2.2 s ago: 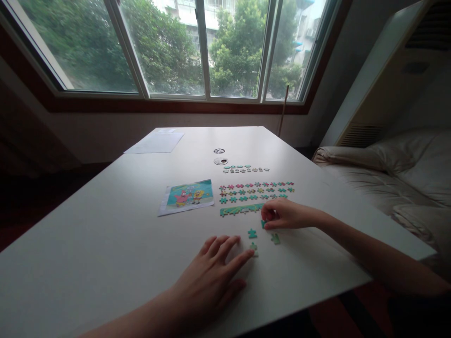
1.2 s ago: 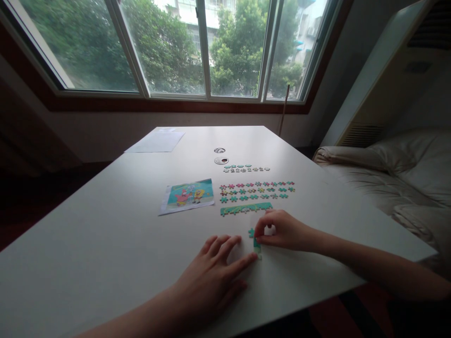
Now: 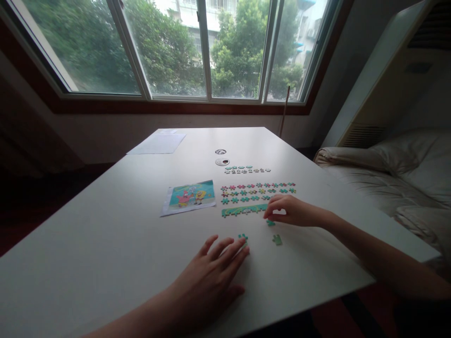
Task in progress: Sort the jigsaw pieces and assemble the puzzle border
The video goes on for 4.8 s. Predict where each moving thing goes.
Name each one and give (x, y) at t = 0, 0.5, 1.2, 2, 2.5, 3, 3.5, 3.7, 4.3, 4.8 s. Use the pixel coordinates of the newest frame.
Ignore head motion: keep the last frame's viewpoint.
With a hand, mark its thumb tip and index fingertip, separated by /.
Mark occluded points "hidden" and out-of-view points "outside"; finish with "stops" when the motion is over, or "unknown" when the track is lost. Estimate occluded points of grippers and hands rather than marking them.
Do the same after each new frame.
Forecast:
pale green corner puzzle piece: hidden hidden (238, 239) (241, 252) (241, 252) (241, 252) (241, 252) (241, 252) (242, 257) (244, 261)
teal edge puzzle piece: (243, 238) (238, 234) (237, 231) (241, 242) (241, 242) (241, 242) (241, 242) (241, 242) (241, 244) (243, 248)
teal edge puzzle piece: (271, 223) (270, 221) (270, 221) (270, 221) (270, 221) (270, 221) (270, 221) (270, 221) (268, 223) (248, 223)
teal edge puzzle piece: (249, 167) (249, 167) (248, 164) (237, 204) (238, 233) (239, 233) (238, 234) (238, 234) (239, 234) (242, 237)
left hand: (238, 285)/(252, 253) (232, 270)/(245, 249) (224, 271)/(242, 250) (226, 285)/(245, 260) (227, 288)/(247, 263) (228, 289)/(248, 262) (228, 286)/(246, 260) (225, 274)/(243, 250) (229, 280)/(244, 251) (230, 287)/(248, 255)
right hand: (268, 219)/(265, 221) (268, 206)/(264, 207) (248, 166)/(247, 163) (239, 203)/(237, 202) (242, 234)/(242, 233) (242, 233)/(243, 231) (256, 206)/(257, 206) (268, 217)/(267, 214) (270, 229)/(266, 224) (251, 225)/(246, 222)

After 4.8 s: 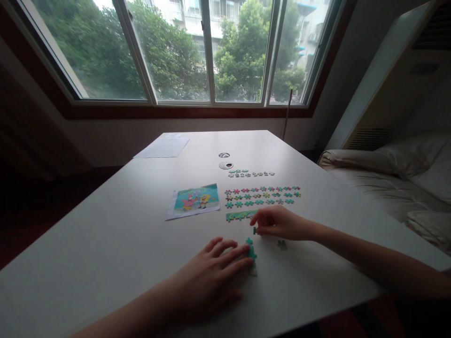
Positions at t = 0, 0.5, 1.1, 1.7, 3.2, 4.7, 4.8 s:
pale green corner puzzle piece: (253, 270) (253, 270) (253, 270) (254, 276) (232, 257) stops
teal edge puzzle piece: (252, 256) (252, 257) (252, 257) (251, 262) (231, 246) stops
teal edge puzzle piece: (255, 230) (249, 238) (246, 236) (246, 241) (230, 230) stops
teal edge puzzle piece: (249, 245) (250, 247) (250, 247) (248, 252) (230, 237) stops
left hand: (239, 298)/(256, 264) (240, 297)/(257, 264) (239, 294)/(256, 263) (217, 238)/(226, 224) (219, 241)/(229, 226) (221, 245)/(229, 225) (221, 244)/(229, 225)
right hand: (258, 232)/(253, 229) (251, 235)/(246, 234) (253, 228)/(254, 230) (253, 238)/(251, 239) (235, 225)/(232, 225) stops

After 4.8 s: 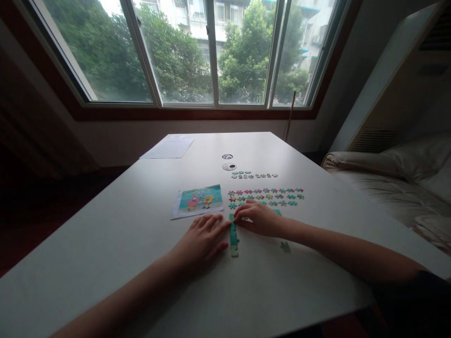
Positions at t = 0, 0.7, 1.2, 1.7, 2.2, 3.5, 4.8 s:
green corner puzzle piece: (285, 247) (285, 247) (285, 247) (285, 247) (284, 245) (284, 245) (273, 250)
teal edge puzzle piece: (248, 172) (248, 172) (248, 172) (248, 172) (248, 172) (253, 172) (271, 240)
left hand: (224, 241)/(232, 223) (222, 236)/(228, 223) (222, 236)/(228, 229) (226, 244)/(231, 225) (223, 241)/(230, 225) (281, 300)/(289, 269) (282, 310)/(287, 271)
right hand: (238, 222)/(235, 225) (276, 214)/(272, 211) (278, 215)/(274, 211) (292, 257)/(287, 245) (280, 215)/(279, 214) (254, 174)/(256, 172) (272, 235)/(269, 231)

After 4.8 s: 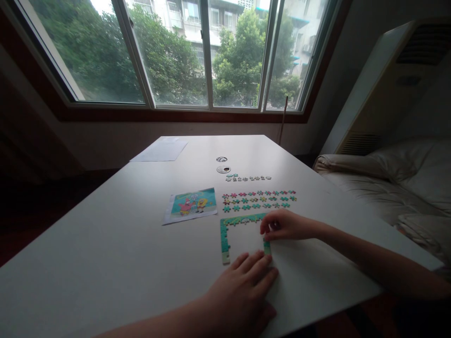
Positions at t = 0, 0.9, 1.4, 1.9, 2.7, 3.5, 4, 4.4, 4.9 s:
teal edge puzzle piece: (266, 244) (264, 241) (264, 241) (264, 241) (266, 246) (267, 247) (264, 246) (256, 242) (259, 244)
teal edge puzzle piece: (235, 175) (235, 173) (236, 173) (241, 194) (264, 237) (265, 239) (261, 237) (254, 234) (256, 235)
left hand: (277, 316)/(282, 275) (275, 300)/(274, 257) (276, 304)/(275, 259) (274, 303)/(275, 260) (275, 304)/(276, 261) (276, 301)/(276, 260) (274, 299)/(275, 261) (270, 293)/(269, 257) (273, 298)/(272, 259)
right hand: (266, 238)/(264, 235) (235, 175)/(234, 174) (235, 176)/(236, 174) (244, 196)/(241, 195) (264, 237)/(260, 234) (264, 237)/(259, 233) (260, 195)/(260, 194) (236, 176)/(234, 175) (228, 176)/(227, 174)

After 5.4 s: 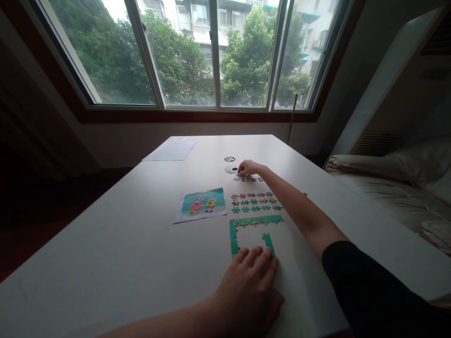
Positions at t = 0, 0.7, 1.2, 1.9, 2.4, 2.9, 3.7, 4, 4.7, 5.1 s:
teal edge puzzle piece: (270, 247) (270, 247) (274, 248) (279, 250) (279, 249) (281, 251) (292, 245) (290, 241) stops
teal edge puzzle piece: (267, 238) (267, 238) (272, 240) (277, 242) (278, 241) (279, 243) (288, 237) (287, 234) stops
teal edge puzzle piece: (238, 174) (238, 170) (268, 212) (277, 233) (277, 233) (279, 233) (285, 229) stops
left hand: (285, 301)/(282, 262) (284, 301)/(282, 262) (282, 301)/(284, 265) (282, 300)/(288, 268) (283, 299)/(287, 267) (283, 297)/(287, 268) (246, 244)/(248, 225) (231, 240)/(234, 224) (235, 243)/(236, 223) (235, 243)/(236, 223)
right hand: (240, 178)/(239, 175) (240, 175)/(238, 172) (272, 214)/(267, 213) (278, 232)/(275, 230) (280, 226)/(280, 226) (281, 237)/(280, 229) (286, 232)/(282, 224) (285, 229)/(280, 222) (279, 219)/(278, 217) (282, 218)/(280, 217)

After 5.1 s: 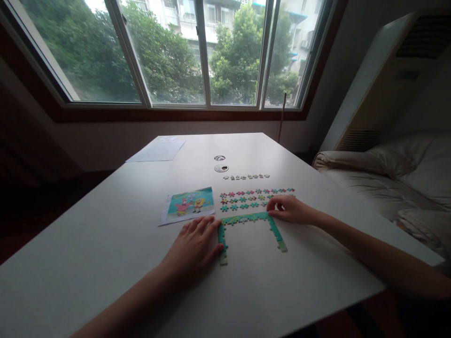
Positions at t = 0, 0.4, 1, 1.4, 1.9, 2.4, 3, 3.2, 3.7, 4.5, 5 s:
pale green edge puzzle piece: (267, 176) (267, 176) (267, 176) (267, 176) (267, 176) (267, 176) (267, 176) (256, 184) (231, 260) stops
left hand: (220, 243)/(222, 222) (223, 248)/(221, 222) (223, 253)/(221, 224) (221, 261)/(221, 224) unknown
right hand: (270, 214)/(269, 213) (284, 241)/(267, 215) (282, 243)/(265, 215) (285, 248)/(265, 215) (285, 248)/(265, 215) (277, 186)/(275, 186) (266, 178)/(269, 177) (255, 188)/(257, 187) (234, 261)/(232, 256) (235, 251)/(230, 242) (265, 178)/(261, 174)

